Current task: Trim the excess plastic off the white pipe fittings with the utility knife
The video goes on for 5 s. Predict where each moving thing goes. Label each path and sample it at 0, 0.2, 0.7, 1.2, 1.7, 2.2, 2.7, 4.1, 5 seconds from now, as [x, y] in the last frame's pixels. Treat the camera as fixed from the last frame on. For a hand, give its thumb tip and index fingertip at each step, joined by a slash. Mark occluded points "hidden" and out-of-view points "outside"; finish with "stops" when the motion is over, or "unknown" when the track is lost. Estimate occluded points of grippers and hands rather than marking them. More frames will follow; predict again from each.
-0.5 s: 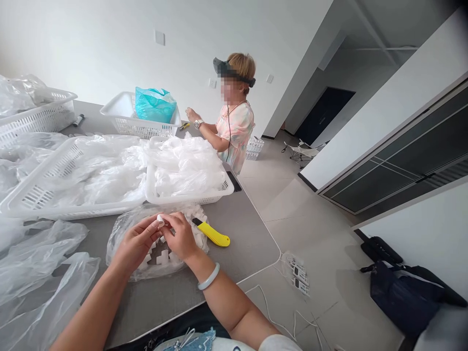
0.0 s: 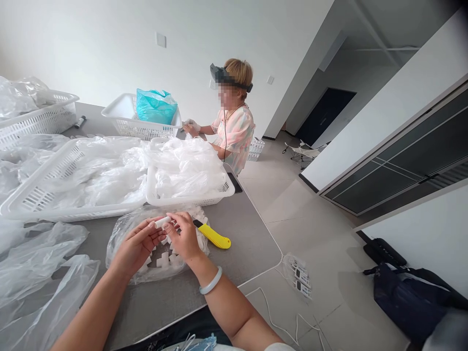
white plastic T pipe fitting: [162, 222] [163, 223] [160, 228] [161, 227] [160, 228] [159, 228] [158, 224] [153, 225] [162, 225]
right hand: [161, 225]/[162, 213] [157, 228]/[159, 216] [154, 232]/[154, 220] [154, 232]/[154, 221] [168, 223]/[163, 218] [165, 237]/[154, 247] [169, 231]/[161, 238] [170, 225]/[164, 222] [164, 232]/[155, 228]

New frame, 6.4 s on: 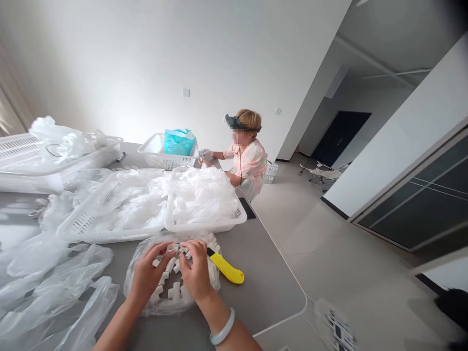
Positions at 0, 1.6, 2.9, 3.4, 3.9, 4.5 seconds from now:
white plastic T pipe fitting: [173, 249] hidden [199, 203] [209, 211] [226, 219] hidden
thin translucent white plastic bag: hidden [135, 192] [162, 241] [170, 239] [189, 247] [179, 258]
left hand: [170, 250]/[174, 245] [131, 182]/[129, 184] [138, 258]/[119, 256] [140, 238]/[143, 231] [157, 256]/[159, 238] [158, 256]/[167, 240]

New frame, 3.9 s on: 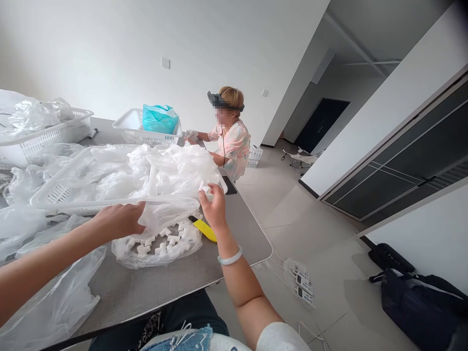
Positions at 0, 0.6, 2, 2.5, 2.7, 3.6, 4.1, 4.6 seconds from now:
white plastic T pipe fitting: [205, 189] hidden hidden [196, 152] [180, 184] [164, 221] [166, 220] [163, 225]
thin translucent white plastic bag: [170, 210] [162, 223] [183, 176] [187, 173] stops
left hand: [141, 227]/[142, 212] [142, 226]/[150, 213] [180, 172]/[182, 168] [174, 161]/[178, 158] [169, 196]/[171, 191] [163, 226]/[167, 217] stops
right hand: [195, 195]/[199, 191] [167, 233]/[164, 230] [183, 173]/[185, 168] [196, 155]/[191, 150] [179, 184]/[172, 179] [172, 224]/[163, 225] [174, 226]/[164, 228] [173, 232]/[163, 240]

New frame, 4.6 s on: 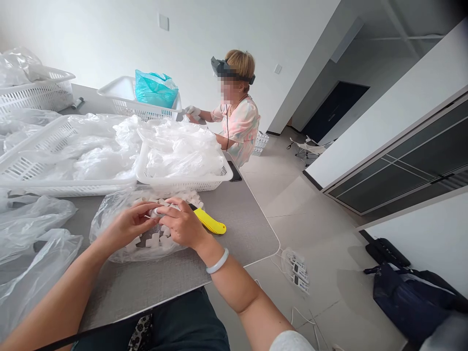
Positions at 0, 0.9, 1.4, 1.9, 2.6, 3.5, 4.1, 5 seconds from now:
left hand: [158, 215]/[163, 206] [159, 213]/[162, 205] [157, 211]/[162, 209] [152, 208]/[153, 200] [157, 211]/[160, 201] [153, 209]/[156, 207] [155, 212]/[165, 211] [157, 212]/[160, 208]
right hand: [167, 221]/[156, 229] [170, 214]/[159, 220] [158, 227]/[146, 239] [175, 214]/[164, 223] [162, 224]/[146, 235] [172, 219]/[162, 230] [161, 225]/[155, 236] [166, 223]/[157, 231]

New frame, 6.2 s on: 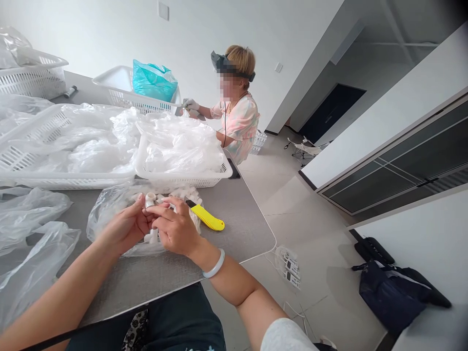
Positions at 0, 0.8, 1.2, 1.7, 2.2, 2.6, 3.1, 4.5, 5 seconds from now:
white plastic T pipe fitting: [147, 204] [158, 205] [158, 206] [157, 206] [154, 204] [153, 206] [148, 204] [154, 201] [157, 205]
left hand: [145, 191]/[157, 206] [155, 206]/[161, 203] [153, 206]/[160, 200] [156, 207]/[160, 200] [157, 208]/[156, 202] [157, 208]/[153, 203] [155, 208]/[156, 202] [153, 204]/[151, 199] [158, 210]/[160, 207]
right hand: [158, 224]/[150, 231] [165, 206]/[163, 204] [154, 214]/[155, 211] [157, 211]/[156, 208] [156, 210]/[156, 210] [151, 212]/[152, 211] [163, 219]/[149, 223] [161, 219]/[148, 230] [163, 222]/[149, 232]

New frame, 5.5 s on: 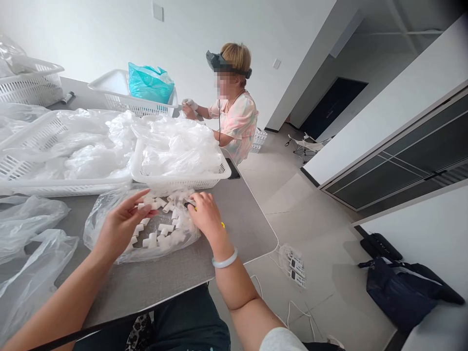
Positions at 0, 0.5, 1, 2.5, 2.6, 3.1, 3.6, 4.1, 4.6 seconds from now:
white plastic T pipe fitting: [145, 204] [155, 205] [158, 207] [160, 207] [160, 207] [160, 207] [157, 212] stops
yellow utility knife: [205, 214] [189, 199] [171, 213] [173, 210] [173, 210] stops
left hand: [150, 205]/[151, 196] [150, 204]/[153, 199] [157, 213]/[161, 199] [158, 214]/[163, 203] [158, 213]/[163, 203] [158, 213]/[163, 202] [158, 217]/[162, 205] stops
right hand: [188, 205]/[186, 203] [187, 199]/[181, 194] [163, 214]/[167, 218] [155, 218]/[171, 222] [155, 220]/[171, 222] [153, 220]/[171, 223] [158, 216]/[174, 221] stops

